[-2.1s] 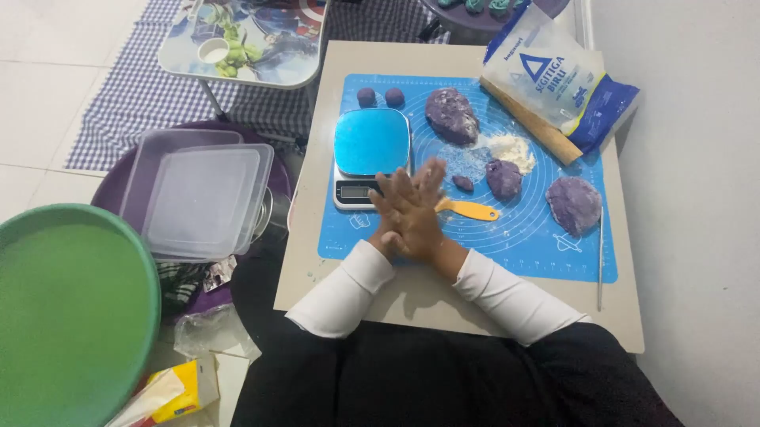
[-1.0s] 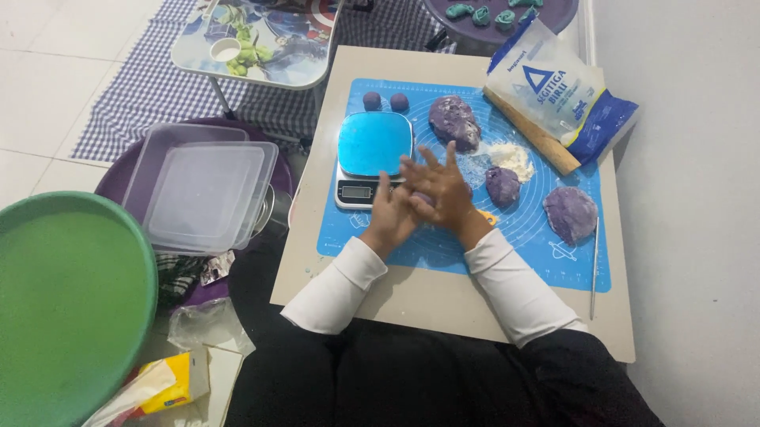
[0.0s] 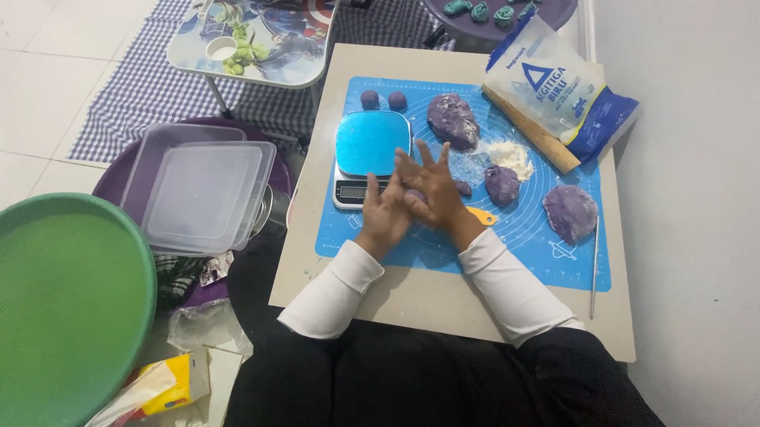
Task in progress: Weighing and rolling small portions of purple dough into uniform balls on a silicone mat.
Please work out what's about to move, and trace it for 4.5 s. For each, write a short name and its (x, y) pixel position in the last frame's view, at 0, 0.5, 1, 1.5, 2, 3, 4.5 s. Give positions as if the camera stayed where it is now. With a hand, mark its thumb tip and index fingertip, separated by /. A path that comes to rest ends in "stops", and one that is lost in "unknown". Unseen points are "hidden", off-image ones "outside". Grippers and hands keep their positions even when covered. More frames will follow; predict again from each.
small purple dough portion: (413, 197) hidden hidden hidden hidden (400, 206) (416, 175)
left hand: (364, 176)/(407, 157) (425, 195)/(437, 173) (356, 169)/(391, 150) (404, 185)/(416, 164) (361, 172)/(426, 163) (383, 179)/(410, 172) (409, 180)/(419, 166)
right hand: (405, 198)/(390, 162) (382, 216)/(378, 171) (389, 199)/(377, 171) (402, 190)/(395, 157) (382, 210)/(370, 191) (389, 217)/(384, 178) (412, 179)/(414, 151)

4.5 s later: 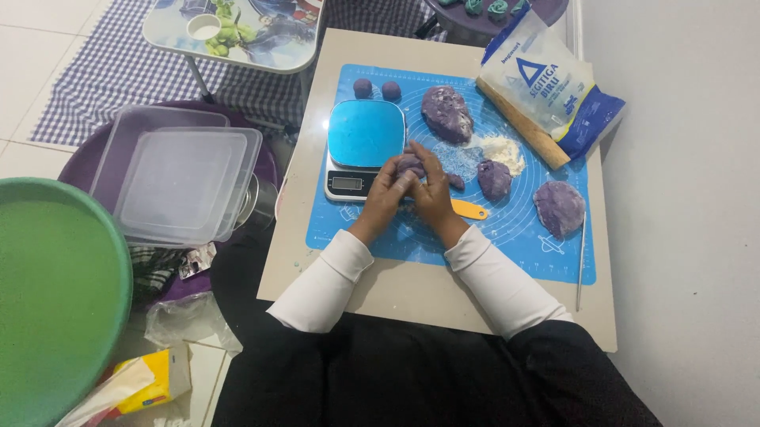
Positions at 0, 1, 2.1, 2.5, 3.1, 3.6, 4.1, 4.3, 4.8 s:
small purple dough portion: (410, 167) (396, 169) (406, 166) (412, 167) (424, 184) (416, 176) (403, 174) stops
left hand: (403, 172)/(412, 158) (382, 155)/(398, 157) (399, 167)/(404, 151) (404, 171)/(410, 153) (417, 180)/(426, 171) (416, 181)/(395, 152) (406, 175)/(406, 162) (400, 177)/(407, 161) (401, 170)/(407, 158)
right hand: (406, 171)/(409, 143) (440, 172)/(434, 159) (505, 159)/(502, 151) (505, 142)/(495, 133) (432, 181)/(420, 169) (428, 170)/(411, 165) (404, 188)/(411, 154) (412, 180)/(407, 160) (422, 179)/(407, 156)

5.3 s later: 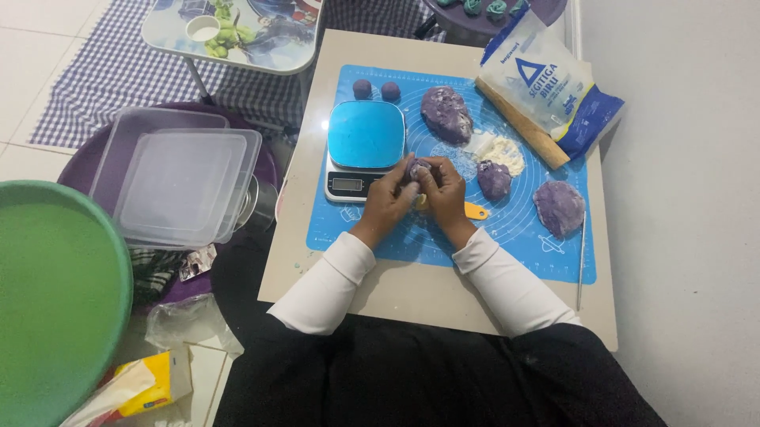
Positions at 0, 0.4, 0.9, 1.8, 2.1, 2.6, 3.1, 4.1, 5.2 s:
small purple dough portion: (419, 170) (402, 172) (422, 170) (412, 178) (412, 180) (405, 205) (425, 205) (418, 184) (405, 178)
left hand: (410, 186)/(414, 154) (393, 173)/(402, 156) (422, 195)/(414, 154) (401, 170)/(397, 154) (404, 173)/(417, 167) (398, 166)/(418, 171) (429, 209)/(436, 181) (420, 185)/(421, 170) (409, 178)/(416, 160)
right hand: (422, 169)/(421, 162) (414, 175)/(408, 159) (420, 171)/(414, 176) (415, 176)/(419, 169) (425, 177)/(412, 159) (505, 159)/(503, 154) (500, 149)/(497, 143) (427, 180)/(412, 173) (417, 187)/(405, 165)

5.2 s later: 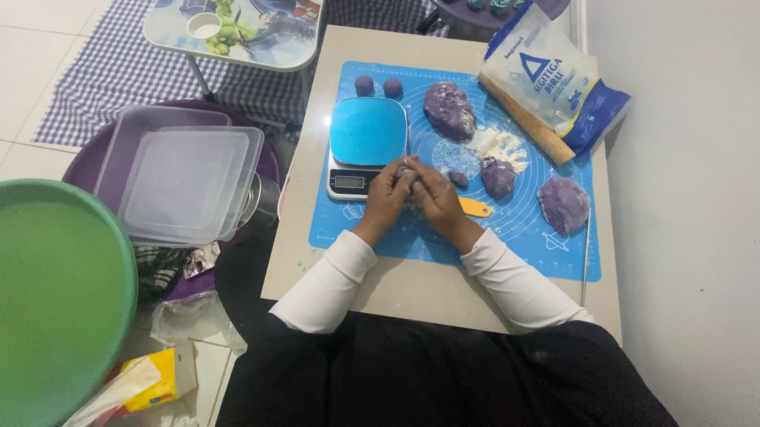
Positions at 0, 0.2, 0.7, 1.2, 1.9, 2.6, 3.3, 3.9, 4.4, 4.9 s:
small purple dough portion: (406, 174) (408, 174) (415, 165) (422, 170) (406, 175) (424, 182) (412, 190) (416, 173) (421, 175) (409, 181)
left hand: (410, 175)/(417, 156) (401, 173)/(412, 158) (412, 175)/(406, 152) (405, 178)/(420, 157) (407, 177)/(411, 154) (422, 186)/(427, 163) (411, 183)/(394, 140) (417, 178)/(420, 158) (423, 182)/(420, 160) (400, 177)/(413, 163)
right hand: (419, 183)/(406, 162) (408, 190)/(406, 160) (416, 179)/(428, 159) (412, 178)/(427, 151) (425, 178)/(411, 162) (431, 169)/(426, 175) (405, 189)/(399, 176) (408, 187)/(425, 173) (424, 172)/(419, 167) (407, 187)/(416, 169)

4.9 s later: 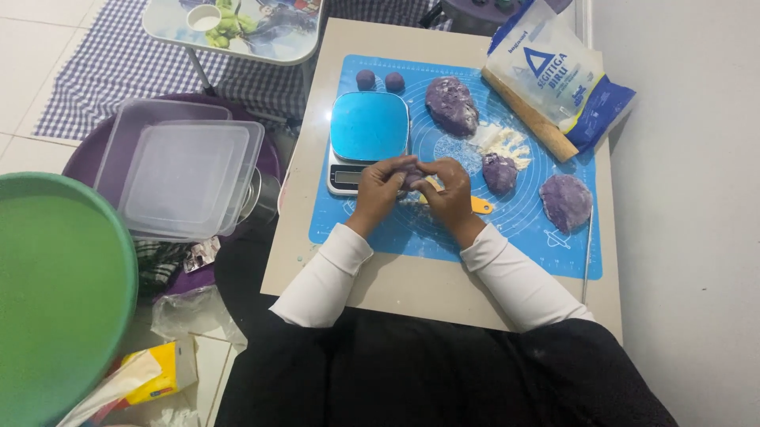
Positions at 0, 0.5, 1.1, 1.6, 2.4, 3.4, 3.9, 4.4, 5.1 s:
small purple dough portion: (412, 177) (418, 180) (403, 166) (416, 169) (424, 177) (428, 170) (412, 171) (424, 176) (431, 181)
left hand: (403, 172)/(415, 159) (413, 174)/(425, 167) (404, 171)/(411, 153) (420, 176)/(421, 152) (422, 175)/(427, 166) (426, 186)/(431, 153) (404, 175)/(418, 156) (418, 172)/(429, 161) (423, 183)/(438, 170)
right hand: (410, 183)/(419, 164) (469, 141)/(469, 140) (508, 157)/(493, 152) (499, 144)/(492, 134) (428, 169)/(431, 169) (436, 166)/(426, 147) (415, 185)/(420, 151) (434, 170)/(426, 175) (428, 176)/(439, 179)

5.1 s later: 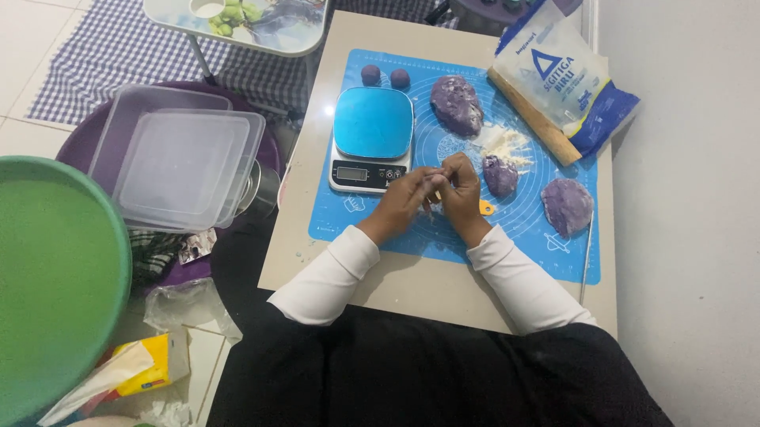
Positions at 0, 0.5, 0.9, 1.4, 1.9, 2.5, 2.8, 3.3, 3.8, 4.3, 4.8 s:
small purple dough portion: (436, 181) (428, 176) (417, 183) (413, 190) (427, 192) hidden hidden hidden hidden hidden (425, 178)
left hand: (428, 183)/(443, 171) (429, 176)/(437, 156) (404, 167)/(422, 169) (406, 173)/(430, 155) (424, 174)/(440, 177) (434, 192)/(436, 162) (395, 171)/(408, 140) (401, 176)/(415, 146) (410, 172)/(417, 142) (390, 169)/(398, 134) (411, 163)/(427, 146)
right hand: (433, 176)/(443, 179) (426, 175)/(435, 165) (405, 195)/(413, 167) (413, 190)/(415, 180) (420, 194)/(429, 169) (427, 211)/(425, 147) (395, 219)/(405, 168) (416, 200)/(410, 164) (416, 194)/(412, 155) (412, 206)/(414, 167) (457, 139)/(447, 129)

